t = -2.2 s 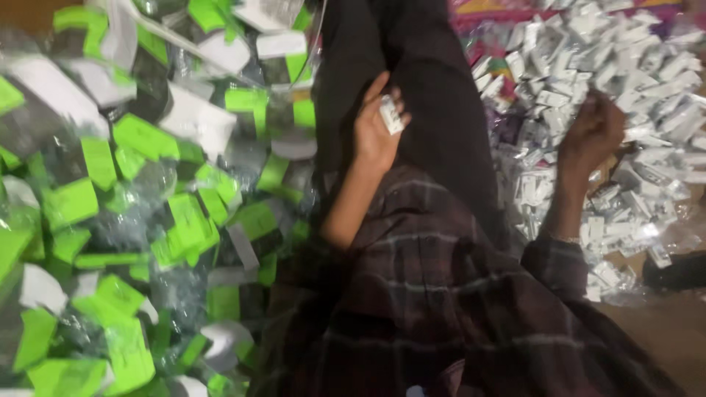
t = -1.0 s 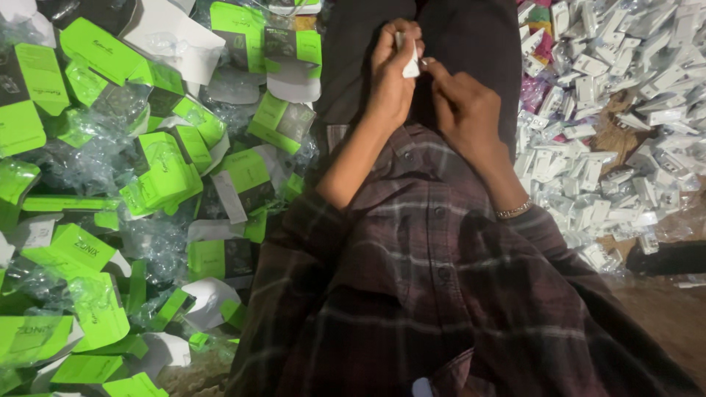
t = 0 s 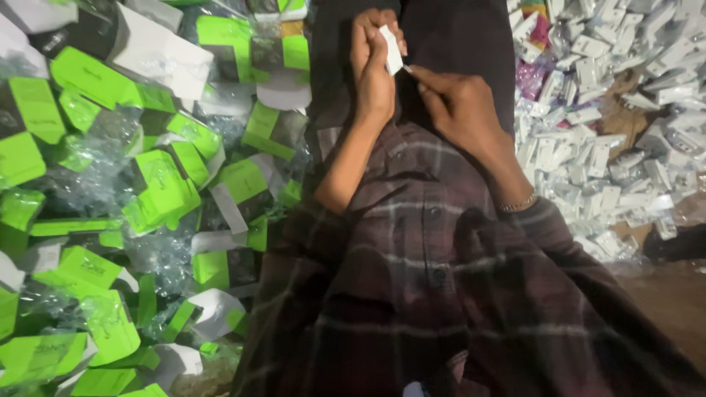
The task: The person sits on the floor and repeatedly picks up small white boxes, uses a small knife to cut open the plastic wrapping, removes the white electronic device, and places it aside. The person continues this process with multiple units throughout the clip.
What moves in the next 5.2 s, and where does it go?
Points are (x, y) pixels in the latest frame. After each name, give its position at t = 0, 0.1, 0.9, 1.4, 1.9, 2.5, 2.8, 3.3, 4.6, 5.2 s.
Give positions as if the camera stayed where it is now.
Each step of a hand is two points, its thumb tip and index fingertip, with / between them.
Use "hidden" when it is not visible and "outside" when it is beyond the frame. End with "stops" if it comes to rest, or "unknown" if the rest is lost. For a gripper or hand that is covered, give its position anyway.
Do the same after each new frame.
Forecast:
small thin knife blade: (409, 69) (426, 53) (424, 31) (454, 7) (440, 8) (449, 9) (454, 10) hidden (422, 38) (431, 37)
small white switch module: (390, 51) (394, 54) (408, 46) (404, 45) (395, 32) (403, 45) (401, 49) (400, 60) (401, 64) (412, 72)
clear plastic wrapper: hidden hidden hidden (421, 40) (410, 23) (409, 33) (413, 35) (401, 41) (408, 41) (420, 50)
left hand: (378, 30)/(388, 28) (379, 32)/(390, 27) (406, 45)/(408, 34) (381, 37)/(397, 21) (396, 33)/(398, 16) (408, 38)/(401, 23) (399, 45)/(399, 27) (406, 37)/(416, 25) (392, 29)/(410, 44) (405, 35)/(426, 62)
right hand: (424, 86)/(412, 64) (421, 73)/(421, 58) (420, 52)/(428, 62) (436, 37)/(431, 33) (421, 31)/(414, 36) (429, 22)/(428, 25) (435, 19)/(432, 21) (448, 12)/(443, 14) (409, 59)/(417, 22) (417, 55)/(438, 58)

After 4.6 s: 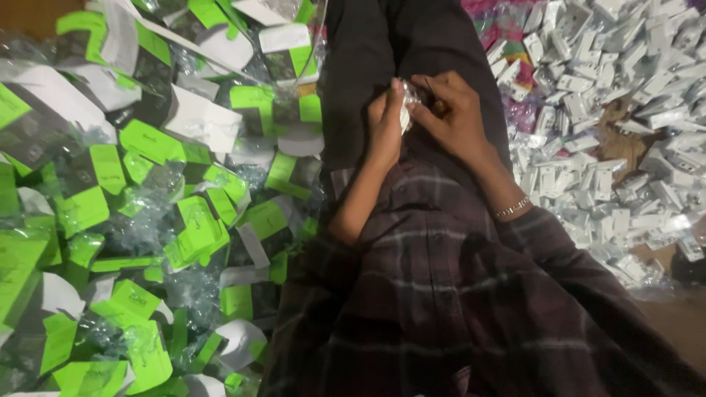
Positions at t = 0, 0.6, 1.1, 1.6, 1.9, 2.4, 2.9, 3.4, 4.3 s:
small thin knife blade: (420, 90) (429, 89) (431, 59) (433, 27) (434, 7) hidden hidden hidden hidden
small white switch module: (405, 112) (416, 119) (431, 110) (433, 102) (418, 96) (422, 119) hidden hidden hidden
clear plastic wrapper: (409, 94) (421, 100) (441, 98) (429, 92) (392, 90) (371, 94) (263, 93) hidden hidden
left hand: (394, 85)/(412, 95) (407, 89)/(428, 109) (433, 89)/(441, 105) (435, 80)/(446, 90) (404, 72)/(422, 76) (389, 82)/(403, 78) (274, 93)/(290, 105) (396, 124)/(404, 124) (422, 104)/(453, 122)
right hand: (411, 108)/(415, 78) (418, 104)/(438, 105) (446, 99)/(451, 97) (593, 135)/(584, 126) (418, 37)/(421, 39) (435, 138)/(428, 118) (504, 97)/(528, 71) (498, 102)/(510, 85) (493, 53)/(518, 34)

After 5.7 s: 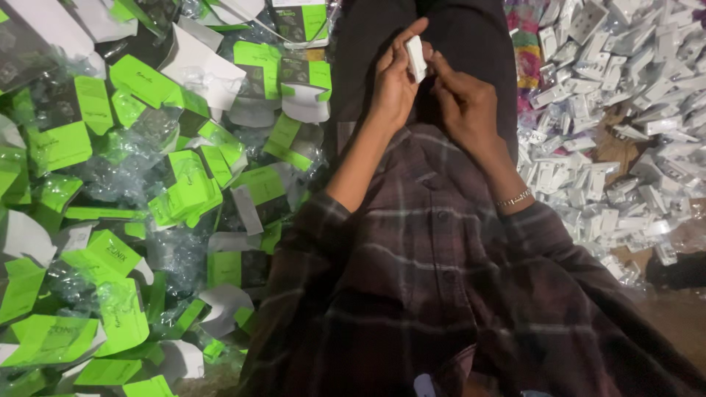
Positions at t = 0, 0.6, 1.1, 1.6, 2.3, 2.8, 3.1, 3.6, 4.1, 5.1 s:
small thin knife blade: (430, 66) (421, 68) (428, 69) (423, 62) (425, 46) (467, 22) (431, 38) (437, 36) (440, 36) (457, 20)
clear plastic wrapper: hidden hidden hidden hidden hidden hidden (415, 46) (426, 47) stops
left hand: (396, 39)/(422, 25) (393, 43)/(418, 44) (394, 44)/(418, 47) (408, 46)/(422, 45) (424, 50)/(421, 47) (388, 42)/(407, 34) (395, 46)/(408, 38) (412, 54)/(407, 39) (416, 58)/(404, 45) (405, 37)/(422, 48)
right hand: (441, 83)/(436, 55) (428, 80)/(421, 64) (420, 77)/(425, 73) (415, 65)/(423, 73) (423, 61)/(425, 56) (455, 45)/(448, 45) (418, 67)/(430, 65) (425, 64)/(428, 50) (431, 58)/(428, 52) (442, 51)/(436, 47)

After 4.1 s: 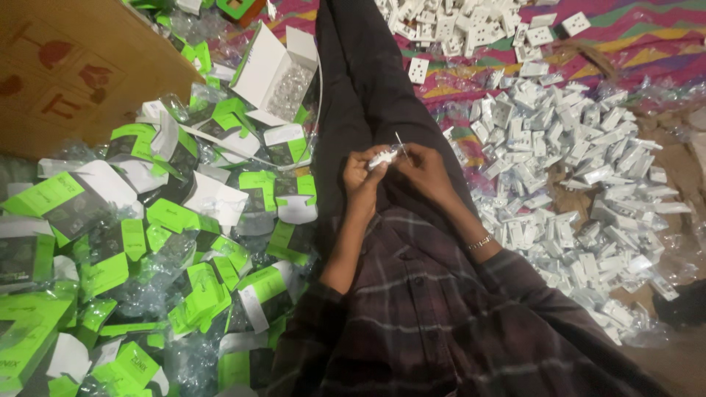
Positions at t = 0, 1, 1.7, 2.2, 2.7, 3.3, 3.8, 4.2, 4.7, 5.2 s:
small thin knife blade: (400, 144) (412, 131) (403, 141) (416, 143) (426, 132) (451, 136) (421, 150) (417, 148) (398, 148) hidden
small white switch module: (382, 160) (389, 160) (387, 166) (394, 171) (391, 173) (396, 184) (396, 182) (404, 179) (392, 183) (403, 179)
clear plastic wrapper: (394, 152) (396, 155) (393, 158) (390, 160) (397, 157) (408, 161) (401, 164) (406, 158) (393, 163) (411, 164)
left hand: (385, 163)/(374, 156) (374, 149)/(390, 154) (387, 157)/(391, 154) (397, 162)/(396, 153) (396, 162)/(395, 148) (400, 177)/(408, 154) (401, 167)/(406, 151) (406, 164)/(409, 148) (393, 161)/(399, 167) (410, 160)/(414, 162)
right hand: (397, 161)/(394, 157) (406, 153)/(401, 152) (398, 153)/(398, 154) (405, 149)/(404, 148) (410, 144)/(410, 147) (429, 144)/(430, 145) (400, 172)/(400, 155) (408, 167)/(408, 153) (397, 167)/(394, 150) (492, 134)/(489, 127)

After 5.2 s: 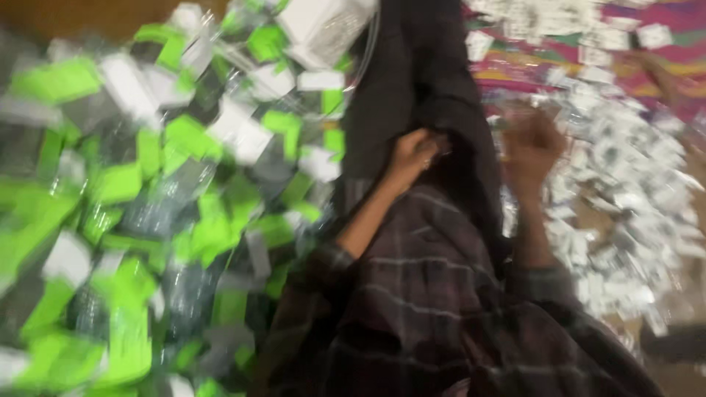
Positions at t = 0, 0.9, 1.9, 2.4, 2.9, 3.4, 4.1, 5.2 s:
small thin knife blade: hidden hidden (449, 138) hidden hidden hidden (446, 134) (430, 157)
small white switch module: (428, 158) (410, 134) (426, 161) hidden hidden hidden hidden hidden
clear plastic wrapper: (440, 144) (412, 127) (408, 150) (420, 151) hidden hidden hidden hidden
small white switch module: hidden hidden hidden hidden hidden (557, 164) (423, 140) (413, 139)
left hand: (440, 140)/(443, 143) (396, 113)/(411, 112) (413, 130)/(417, 132) (411, 130)/(413, 128) (247, 151)/(243, 140) (458, 357)/(499, 341) (415, 137)/(429, 130) (403, 130)/(417, 122)
right hand: (532, 133)/(531, 124) (408, 149)/(418, 127) (441, 168)/(435, 162) (545, 91)/(546, 87) (495, 178)/(510, 167) (548, 157)/(557, 154) (429, 145)/(428, 141) (433, 165)/(431, 154)

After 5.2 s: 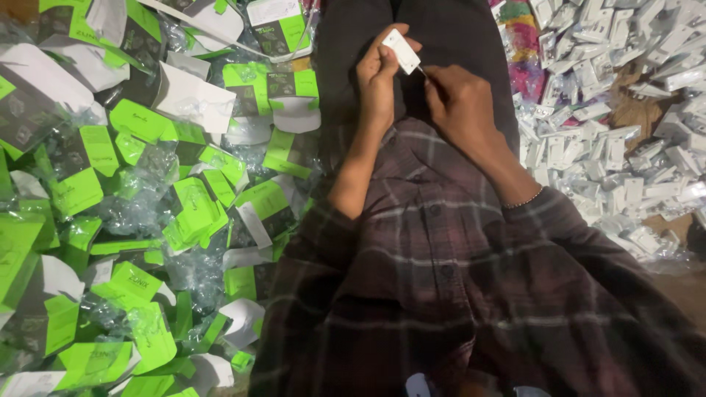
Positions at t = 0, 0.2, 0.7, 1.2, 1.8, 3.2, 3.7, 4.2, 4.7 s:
small thin knife blade: (422, 72) (442, 48) (429, 55) (425, 51) (424, 44) (410, 51) (409, 56) (433, 37) (426, 42)
small white switch module: (402, 52) (403, 55) (411, 65) (410, 65) (411, 59) (398, 45) (396, 46) (394, 44) (411, 57)
left hand: (387, 44)/(403, 29) (389, 46)/(406, 32) (405, 51)/(419, 41) (408, 51)/(419, 45) (411, 45)/(421, 36) (396, 39)/(400, 25) (396, 41)/(400, 26) (387, 37)/(394, 21) (409, 46)/(416, 35)
right hand: (428, 80)/(424, 67) (427, 70)/(435, 59) (423, 69)/(426, 63) (421, 69)/(426, 77) (421, 61)/(427, 69) (418, 64)/(411, 48) (416, 70)/(413, 62) (421, 51)/(426, 39) (421, 65)/(423, 56)

